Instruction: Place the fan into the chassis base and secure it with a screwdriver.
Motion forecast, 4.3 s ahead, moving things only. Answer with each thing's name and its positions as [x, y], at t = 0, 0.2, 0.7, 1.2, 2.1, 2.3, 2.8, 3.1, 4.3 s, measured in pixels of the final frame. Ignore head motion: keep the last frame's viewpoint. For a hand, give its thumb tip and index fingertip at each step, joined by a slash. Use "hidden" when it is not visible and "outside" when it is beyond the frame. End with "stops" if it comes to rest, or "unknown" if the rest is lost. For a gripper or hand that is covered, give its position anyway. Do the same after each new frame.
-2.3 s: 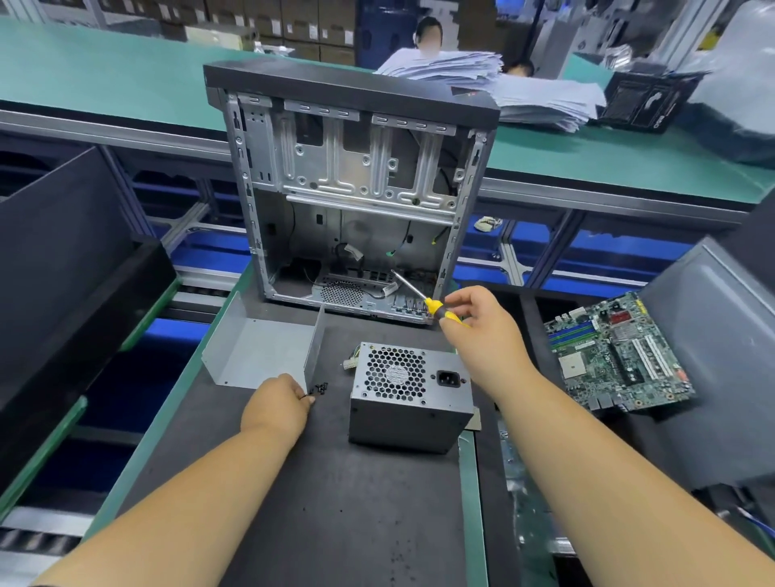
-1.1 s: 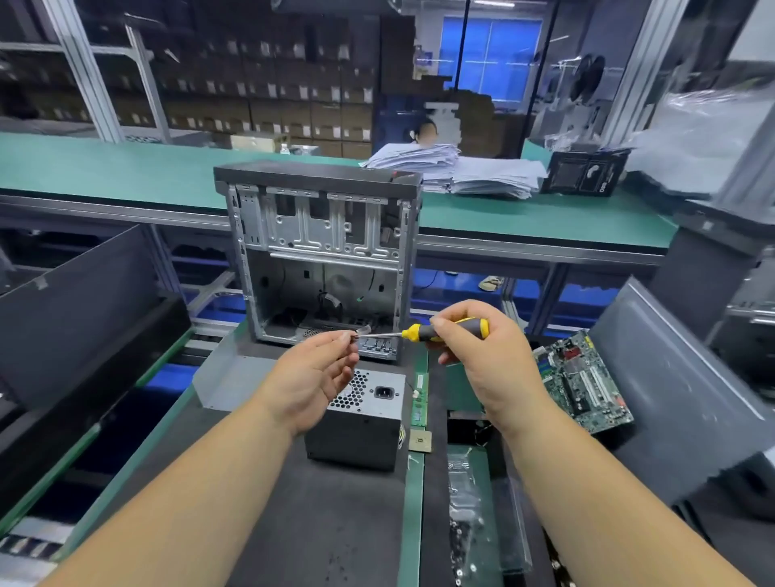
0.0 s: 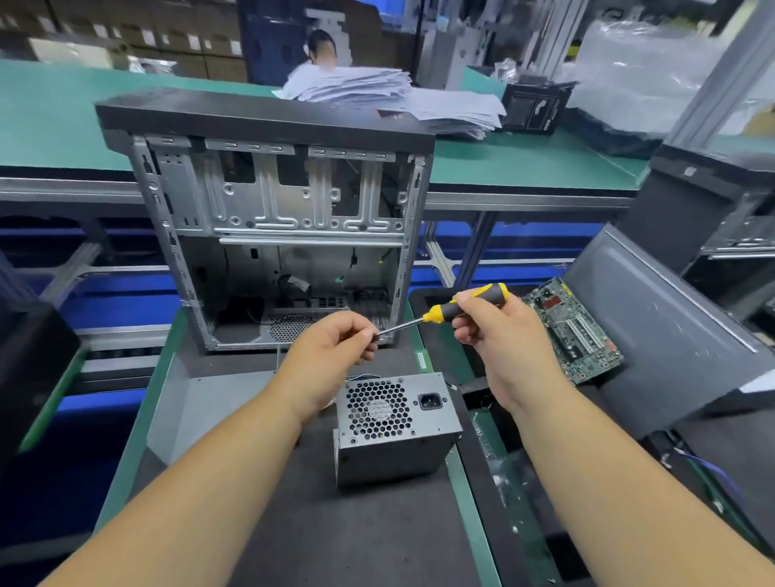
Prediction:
yellow and black screwdriver: [442, 312] [445, 308] [471, 301] [453, 311] [437, 329] [433, 332] [419, 339] [411, 337] [419, 335]
small black screw: [377, 334] [375, 328] [412, 330] [405, 350] [407, 373] stops
left hand: [367, 332]/[379, 342] [362, 319]/[384, 325] [392, 374]/[387, 388] [396, 398]/[406, 391] [397, 401]/[401, 399] [399, 400]/[405, 397] [423, 389]/[394, 393] [420, 387]/[400, 384] [419, 386]/[401, 384]
right hand: [458, 295]/[457, 301] [467, 290]/[466, 296] [485, 282]/[487, 289] [463, 292]/[468, 305] [440, 310]/[443, 319] [432, 315]/[436, 323] [420, 336]/[415, 324] [396, 307]/[427, 304] [397, 289]/[443, 303]

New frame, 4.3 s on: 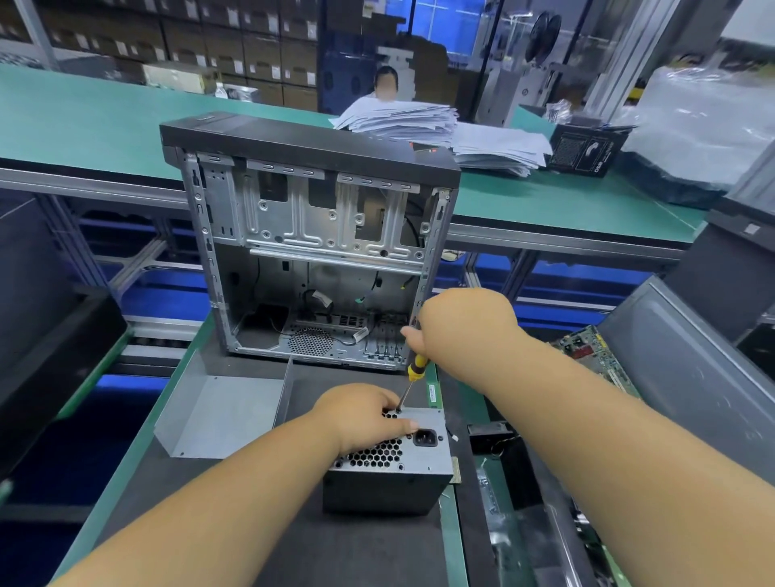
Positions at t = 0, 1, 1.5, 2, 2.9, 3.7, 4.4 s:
yellow and black screwdriver: [418, 367] [410, 366] [403, 366] [415, 369] [400, 366] [405, 366] [412, 365]
right hand: [403, 318]/[446, 338] [396, 344]/[413, 333] [396, 333]/[408, 326] [392, 312]/[435, 341] [391, 336]/[395, 329] [394, 339]/[393, 334] [397, 344]/[422, 336]

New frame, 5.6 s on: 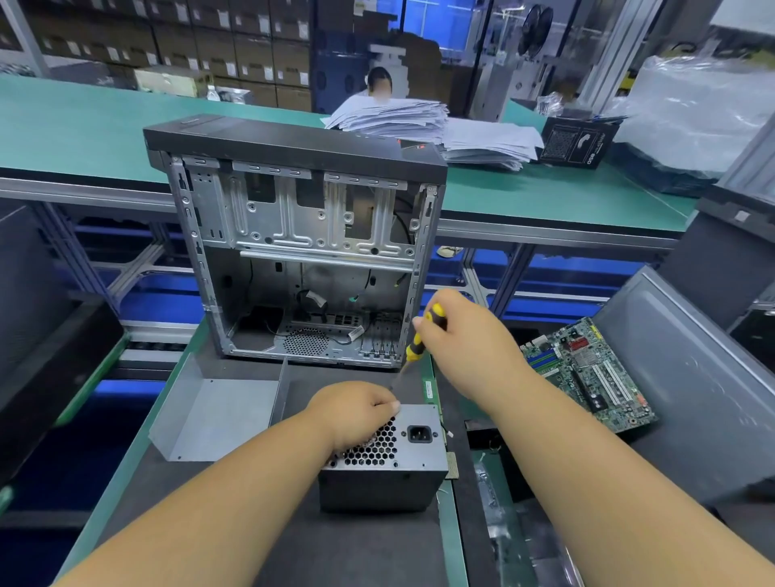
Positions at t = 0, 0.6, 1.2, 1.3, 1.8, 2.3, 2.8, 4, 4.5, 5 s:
yellow and black screwdriver: [418, 345] [387, 339] [345, 367] [346, 367] [345, 369] [349, 366] [348, 368] [346, 367] [379, 352] [383, 366]
small black screw: hidden hidden hidden hidden hidden [287, 401] [300, 401] [273, 372] [295, 360] [310, 373]
left hand: [398, 400]/[387, 418] [330, 369]/[338, 370] [281, 461]/[279, 446] [288, 455]/[287, 445] [281, 455]/[297, 439] [286, 405]/[282, 404] [298, 409]/[295, 401] [263, 367]/[275, 383] [289, 354]/[300, 366] [304, 370]/[310, 371]
right hand: [415, 314]/[433, 326] [421, 331]/[414, 337] [378, 360]/[370, 366] [379, 362]/[370, 365] [378, 365]/[372, 366] [381, 365]/[374, 366] [380, 365]/[374, 369] [381, 356]/[375, 358] [414, 342]/[407, 344] [417, 354]/[409, 358]

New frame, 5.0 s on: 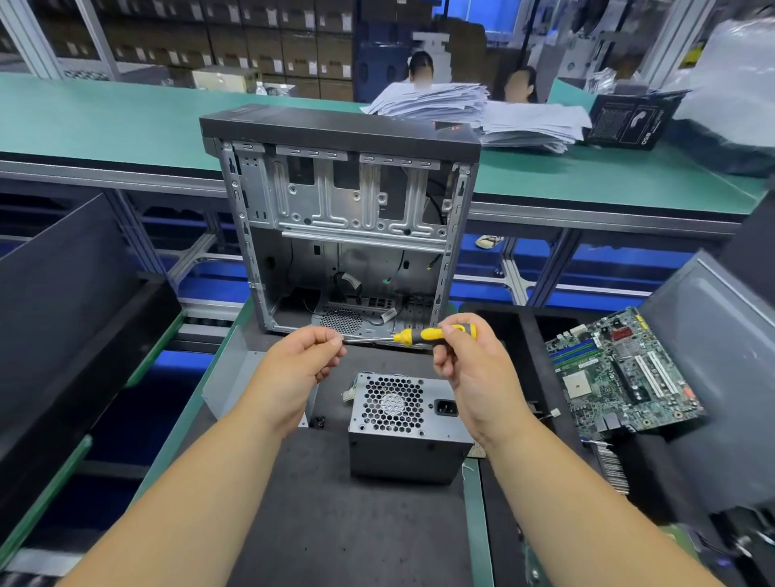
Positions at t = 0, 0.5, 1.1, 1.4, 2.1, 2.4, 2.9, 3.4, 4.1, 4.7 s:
yellow and black screwdriver: [411, 336] [420, 341] [431, 341] [445, 337] [444, 342] [444, 342] [464, 341] [455, 379] [439, 384] [435, 383]
small black screw: [343, 343] [354, 347] [363, 347] [374, 342] [382, 349] [382, 348] [400, 366] [424, 433] stops
left hand: [337, 339]/[343, 341] [348, 348]/[354, 351] [345, 348]/[349, 348] [355, 408]/[352, 410] [353, 408]/[352, 408] [351, 409]/[352, 409] [355, 406]/[352, 403] [402, 416]/[429, 411] [428, 437]/[423, 429] [426, 435]/[422, 426]
right hand: [444, 327]/[435, 329] [453, 329]/[446, 331] [467, 330]/[457, 334] [483, 326]/[474, 329] [477, 328]/[469, 333] [478, 328]/[469, 331] [494, 317]/[491, 328] [455, 351]/[467, 356] [432, 368]/[441, 357] [424, 354]/[427, 346]

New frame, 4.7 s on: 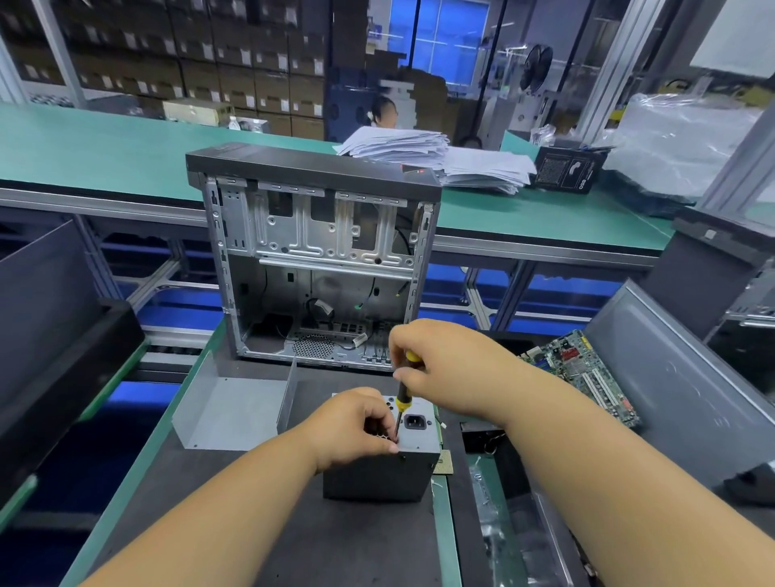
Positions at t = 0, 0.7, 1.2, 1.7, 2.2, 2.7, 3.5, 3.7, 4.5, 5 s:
yellow and black screwdriver: [404, 395] [415, 396] [411, 400] [411, 399] [411, 404] [411, 410] [409, 408] [405, 403] stops
left hand: [397, 449]/[393, 440] [397, 449]/[397, 440] [393, 448]/[395, 440] [347, 416]/[325, 433] [347, 417]/[327, 432] [348, 421]/[328, 434] [347, 419]/[328, 432] [347, 421]/[327, 433] [345, 419]/[325, 430] [347, 416]/[331, 428]
right hand: [395, 369]/[397, 361] [402, 376]/[423, 365] [412, 374]/[414, 368] [417, 375]/[415, 372] [393, 362]/[434, 377] [400, 373]/[414, 378] [404, 372]/[417, 373] [387, 383]/[409, 368] [396, 348]/[429, 373] [390, 376]/[418, 365]

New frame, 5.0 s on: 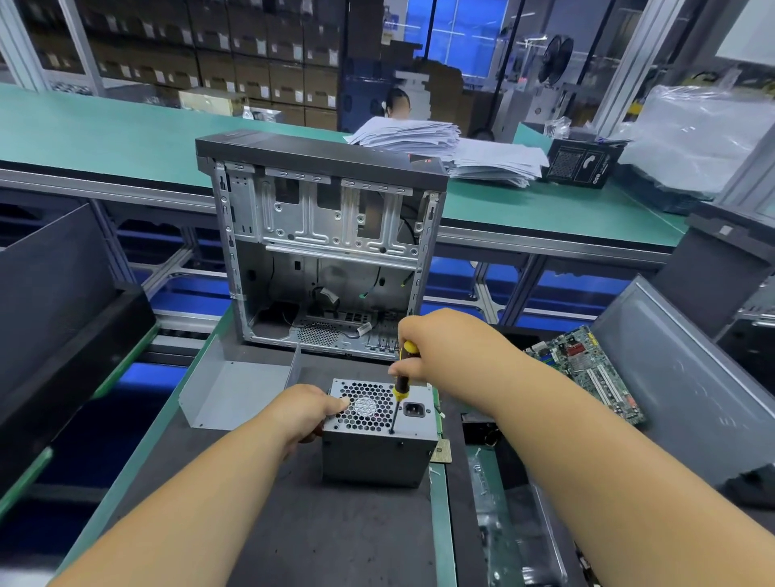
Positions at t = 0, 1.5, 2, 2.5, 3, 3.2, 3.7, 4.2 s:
yellow and black screwdriver: [401, 386] [413, 372] [430, 369] [424, 378] [414, 384] [413, 385] [407, 391] [405, 389]
small black screw: [391, 431] [384, 424] [402, 412] [398, 424] [392, 429] stops
left hand: [347, 401]/[331, 412] [345, 396]/[332, 404] [394, 429]/[367, 371] [391, 421]/[371, 374] [390, 438]/[396, 423] [394, 440]/[394, 428] [391, 437]/[393, 427] [381, 413]/[387, 402]
right hand: [389, 361]/[416, 351] [409, 334]/[431, 349] [438, 335]/[451, 349] [427, 345]/[436, 356] [416, 351]/[424, 359] [413, 356]/[417, 360] [408, 374]/[404, 371] [393, 365]/[403, 363]

